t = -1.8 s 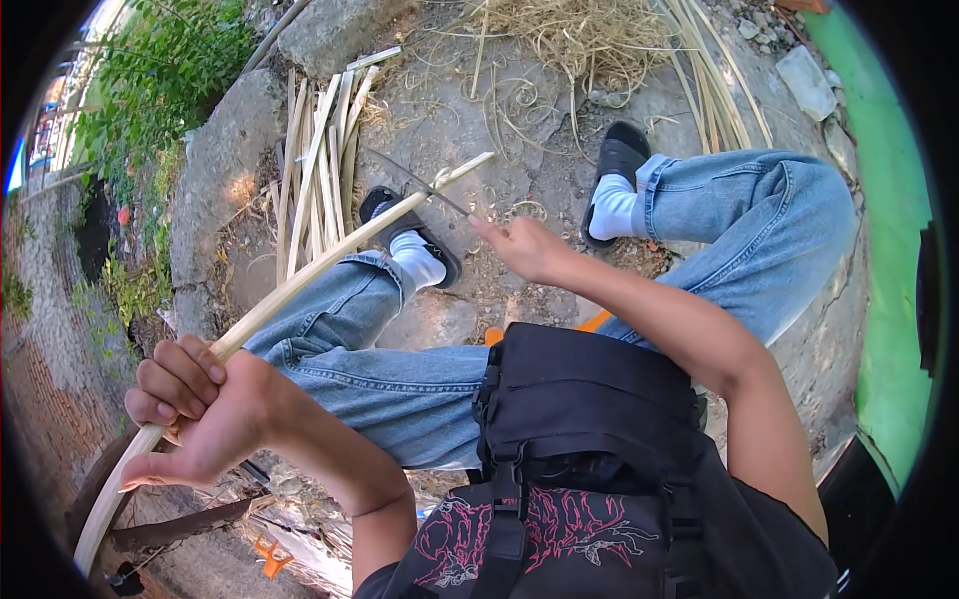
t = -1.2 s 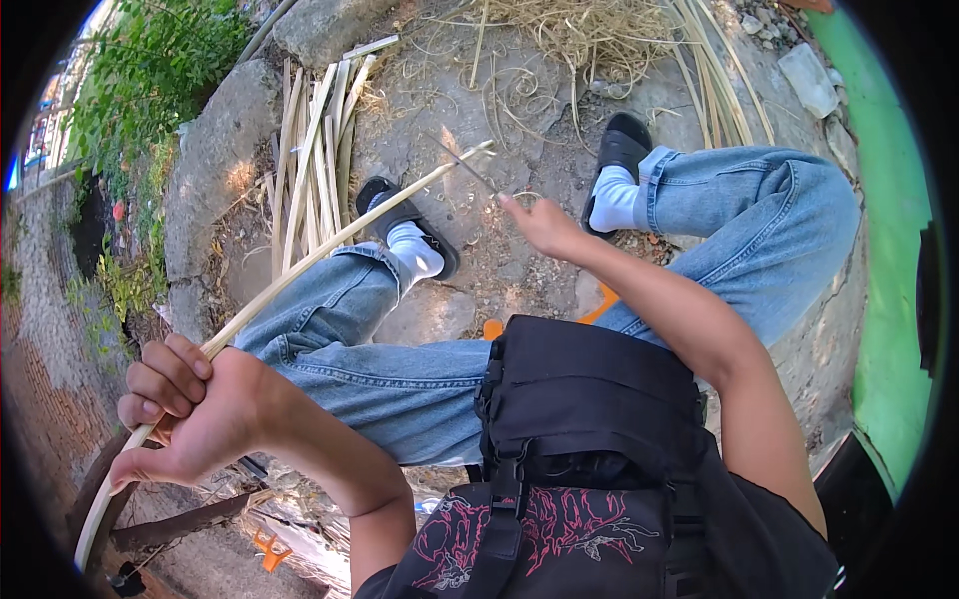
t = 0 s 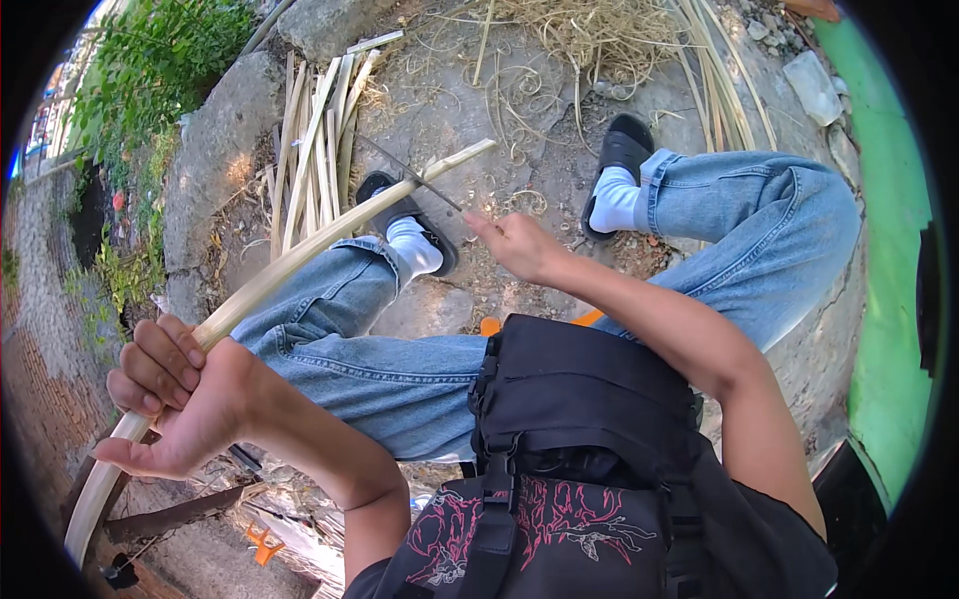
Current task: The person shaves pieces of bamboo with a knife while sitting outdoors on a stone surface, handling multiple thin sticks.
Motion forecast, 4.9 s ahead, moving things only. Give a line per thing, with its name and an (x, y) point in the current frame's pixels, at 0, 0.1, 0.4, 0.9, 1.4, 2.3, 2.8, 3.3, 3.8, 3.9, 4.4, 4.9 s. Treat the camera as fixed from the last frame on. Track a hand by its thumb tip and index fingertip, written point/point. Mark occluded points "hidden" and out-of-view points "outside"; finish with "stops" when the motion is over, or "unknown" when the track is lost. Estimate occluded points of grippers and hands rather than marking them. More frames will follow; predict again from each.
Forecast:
long knife with wooden handle: (427, 186) (383, 199) (394, 201) (459, 176) (414, 176) (470, 164) (456, 163) (446, 165) (493, 160) (460, 166) (440, 163) (399, 178)
wide bamboo strip with green back: (262, 285) (269, 284) (271, 293) (275, 293) (267, 289) (261, 282) (269, 268) (276, 264) (277, 258) (276, 263) (272, 267) (289, 261)
left hand: (100, 454)/(153, 412) (96, 463)/(151, 416) (103, 466)/(158, 419) (97, 466)/(152, 418) (98, 467)/(154, 415) (93, 452)/(140, 398) (91, 469)/(124, 393) (97, 483)/(126, 401) (92, 465)/(126, 393) (92, 471)/(124, 397) (97, 466)/(137, 399) (77, 451)/(153, 427)
right hand: (469, 216)/(514, 259) (466, 219)/(510, 261) (453, 224)/(503, 266) (488, 196)/(527, 236) (467, 212)/(511, 248) (499, 184)/(533, 221) (492, 186)/(529, 224) (487, 185)/(522, 227) (514, 180)/(542, 217) (496, 191)/(524, 224) (472, 184)/(508, 222) (464, 194)/(507, 235)

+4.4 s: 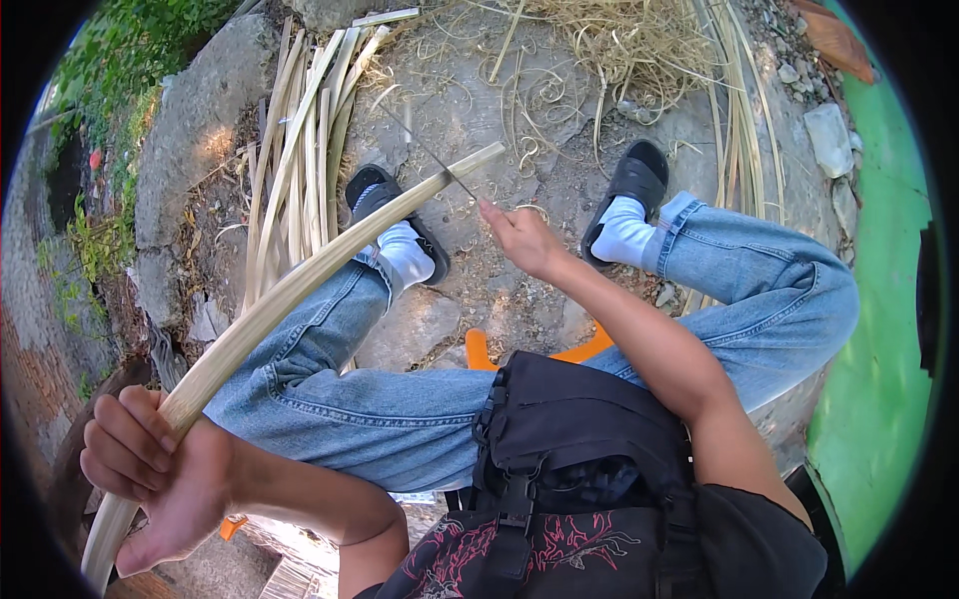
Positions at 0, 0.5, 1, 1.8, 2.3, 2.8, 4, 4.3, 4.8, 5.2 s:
long knife with wooden handle: (448, 174) (404, 190) (471, 168) (501, 166) (523, 174) (498, 169) (493, 165) (505, 165) (485, 187) (501, 188)
wide bamboo strip with green back: (264, 314) (290, 323) (277, 318) (290, 314) (361, 323) (328, 301) (331, 302) (303, 327) (323, 338) (325, 323)
right hand: (481, 204)/(513, 246) (475, 220)/(513, 264) (500, 199)/(529, 241) (523, 200)/(547, 240) (538, 188)/(562, 232) (522, 197)/(543, 240) (520, 197)/(544, 238) (527, 192)/(549, 233) (502, 206)/(526, 255) (523, 213)/(544, 255)

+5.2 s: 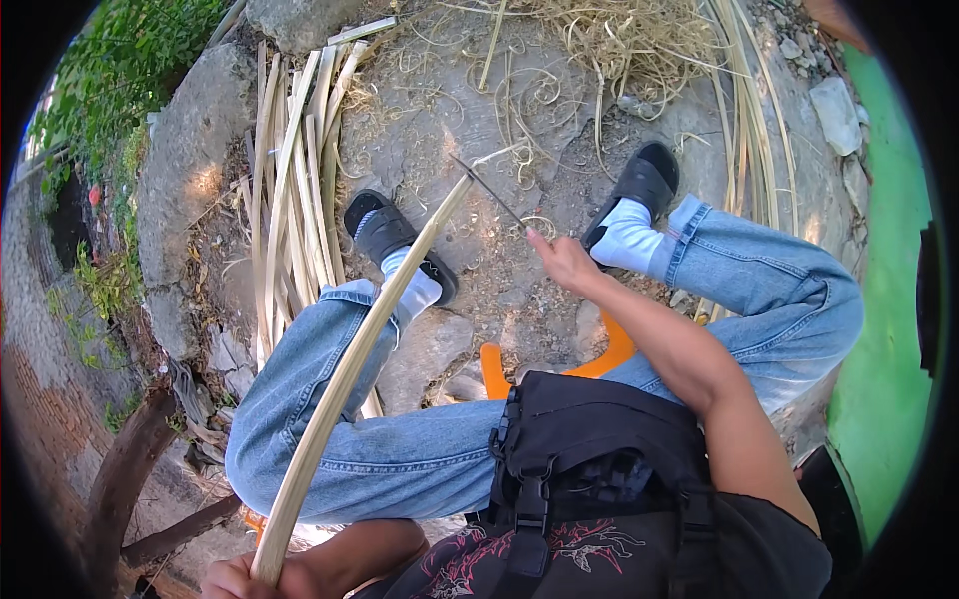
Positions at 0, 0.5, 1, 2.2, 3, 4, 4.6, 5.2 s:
long knife with wooden handle: (502, 202) (415, 240) (502, 202) (429, 233) (478, 214) (478, 258) (422, 265) (392, 346)
wide bamboo strip with green back: (333, 397) (332, 381) (329, 392) (312, 402) (282, 429) (181, 487) (138, 506) (116, 495)
left hand: outside outside outside outside outside/(221, 595) (157, 567)/(138, 513) (141, 517)/(120, 487) (128, 502)/(99, 458)
right hand: (526, 228)/(552, 267) (468, 268)/(505, 296) (520, 234)/(553, 271) (480, 266)/(524, 308) (508, 244)/(540, 281) (528, 305)/(571, 293) (494, 333)/(505, 306) (482, 364)/(465, 387)

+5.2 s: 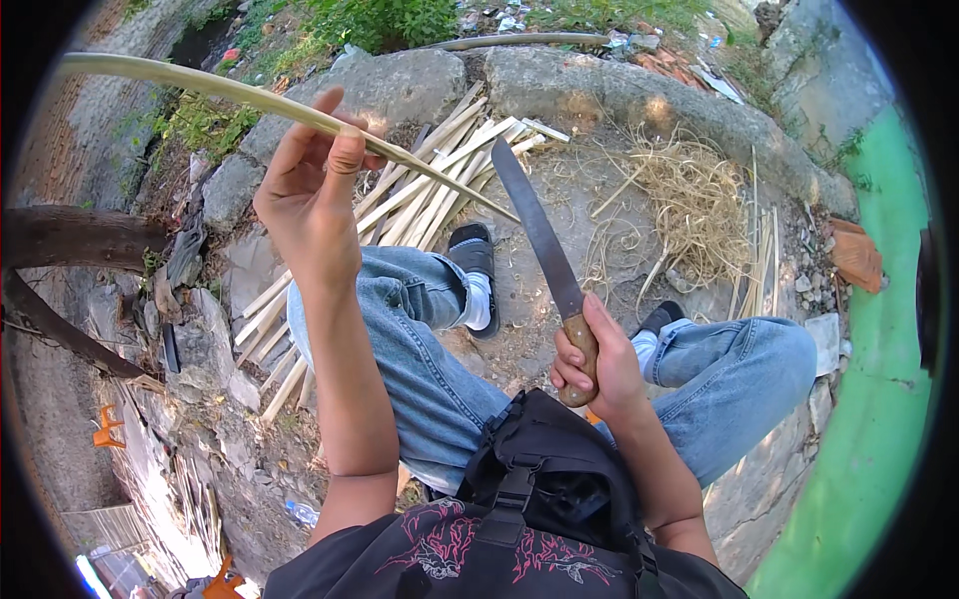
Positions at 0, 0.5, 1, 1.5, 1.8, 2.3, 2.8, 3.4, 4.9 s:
long knife with wooden handle: (550, 261) (522, 227) (494, 237) (550, 269) (540, 265) (525, 256) (555, 261) (560, 280) (592, 278)
wide bamboo strip with green back: (307, 115) (338, 93) (354, 110) (383, 146) (382, 152) (378, 156) (383, 164) (368, 162) (380, 197)
left hand: (342, 123)/(337, 94) (389, 106)/(387, 111) (387, 114)/(391, 127) (356, 117)/(360, 133) (345, 112)/(347, 146) (322, 115)/(326, 139) (309, 116)/(312, 129) (292, 118)/(291, 120) (241, 145)/(290, 180)
right hand: (593, 295)/(571, 310) (589, 335)/(564, 288) (558, 355)/(548, 307) (556, 310)/(553, 281) (551, 307)/(544, 284) (550, 295)/(547, 274) (561, 288)/(559, 277) (565, 290)/(562, 281) (596, 301)/(597, 296)

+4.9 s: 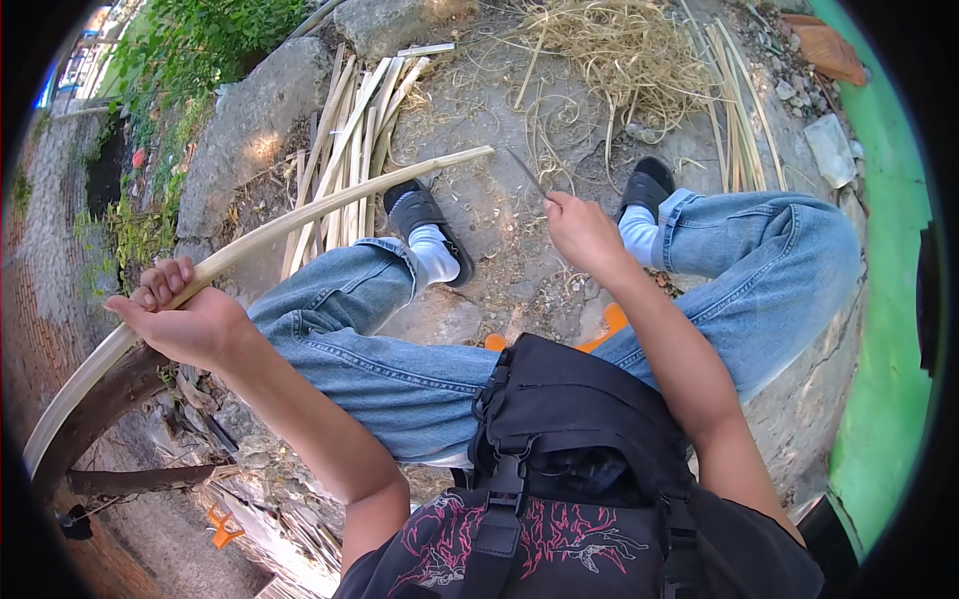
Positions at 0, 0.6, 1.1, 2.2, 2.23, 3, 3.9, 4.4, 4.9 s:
long knife with wooden handle: (530, 177) (526, 184) (536, 169) (538, 190) (538, 190) (527, 140) (438, 112) (384, 135) (386, 129)
wide bamboo strip with green back: (232, 252) (243, 243) (207, 268) (141, 234) (139, 235) (170, 270) hidden hidden hidden
left hand: (106, 308)/(150, 303) (110, 328)/(146, 304) (101, 378)/(136, 318) (124, 250)/(128, 220) (125, 249)/(128, 220) (131, 297)/(133, 288) (350, 106)/(347, 116) (321, 103)/(346, 108) (308, 97)/(331, 93)
right hand: (545, 201)/(548, 193) (531, 217)/(530, 206) (543, 182)/(541, 182) (549, 189)/(548, 219) (550, 189)/(548, 219) (551, 150)/(534, 181) (486, 173)/(531, 171) (501, 213)/(516, 176) (518, 219)/(527, 184)

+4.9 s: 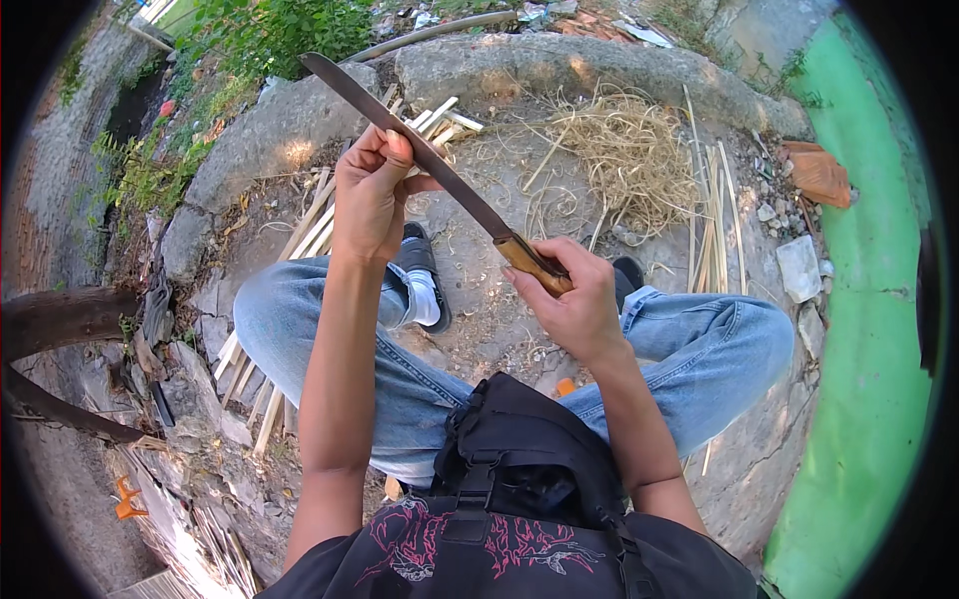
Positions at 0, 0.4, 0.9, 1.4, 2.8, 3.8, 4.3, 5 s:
long knife with wooden handle: (447, 177) (483, 167) (495, 166) (508, 170) (724, 379) (707, 386) (730, 371) (739, 371)
bunch of thin bamboo sticks: (710, 228) (710, 228) (710, 228) (710, 228) (710, 228) (727, 322) (720, 320) (696, 321)
thin pale bamboo stick: (737, 217) (737, 217) (737, 217) (737, 217) (737, 217) (737, 217) (737, 217) (776, 282)
left hand: (402, 131)/(417, 135) (470, 111)/(470, 134) (472, 110)/(459, 129) (496, 104)/(483, 120) (478, 177)/(467, 167) (470, 178)/(468, 174) (462, 196)/(467, 170) (425, 207)/(421, 186)
right hand: (517, 271)/(530, 246) (506, 266)/(530, 253) (542, 260)/(547, 246) (529, 265)/(530, 244) (706, 395)/(720, 400) (690, 402)/(710, 410) (714, 389)/(737, 392) (722, 386)/(744, 391)

